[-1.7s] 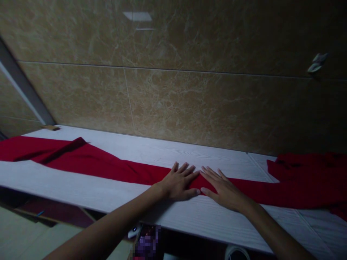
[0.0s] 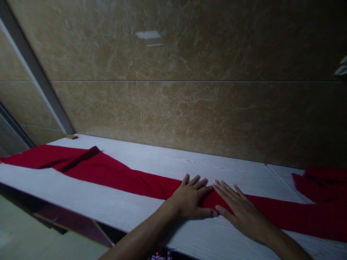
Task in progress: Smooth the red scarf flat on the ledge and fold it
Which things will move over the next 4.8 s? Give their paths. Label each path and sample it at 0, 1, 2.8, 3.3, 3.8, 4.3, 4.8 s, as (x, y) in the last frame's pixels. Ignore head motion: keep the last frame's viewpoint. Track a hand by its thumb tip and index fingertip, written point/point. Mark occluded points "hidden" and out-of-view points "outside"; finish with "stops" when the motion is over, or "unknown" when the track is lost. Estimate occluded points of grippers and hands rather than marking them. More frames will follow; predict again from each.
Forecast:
red scarf: (211, 199) (206, 199) (172, 189) stops
left hand: (219, 219)/(215, 186) (204, 197)/(203, 182) unknown
right hand: (215, 208)/(210, 186) (212, 211)/(208, 189) (198, 183)/(197, 169) (192, 183)/(191, 170) (183, 184)/(181, 171) (165, 184)/(167, 170) (161, 183)/(162, 171)

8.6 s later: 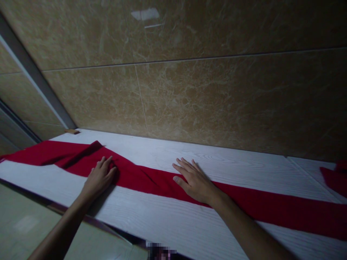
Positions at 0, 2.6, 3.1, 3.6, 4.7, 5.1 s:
red scarf: (181, 187) (173, 184) hidden hidden (174, 186) (175, 184)
left hand: (114, 166)/(112, 158) (85, 156)/(85, 160) unknown

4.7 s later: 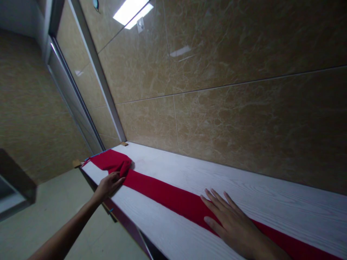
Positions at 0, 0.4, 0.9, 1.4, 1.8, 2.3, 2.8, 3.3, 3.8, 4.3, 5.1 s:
left hand: (127, 178)/(119, 182) (153, 180)/(156, 173) (172, 202)/(177, 185) (196, 213)/(200, 191) (197, 221)/(201, 193) (205, 209)/(207, 188) unknown
right hand: (202, 218)/(199, 197) (203, 215)/(199, 195) (204, 222)/(199, 200) (200, 224)/(198, 198) (199, 226)/(196, 202) (202, 224)/(197, 208) stops

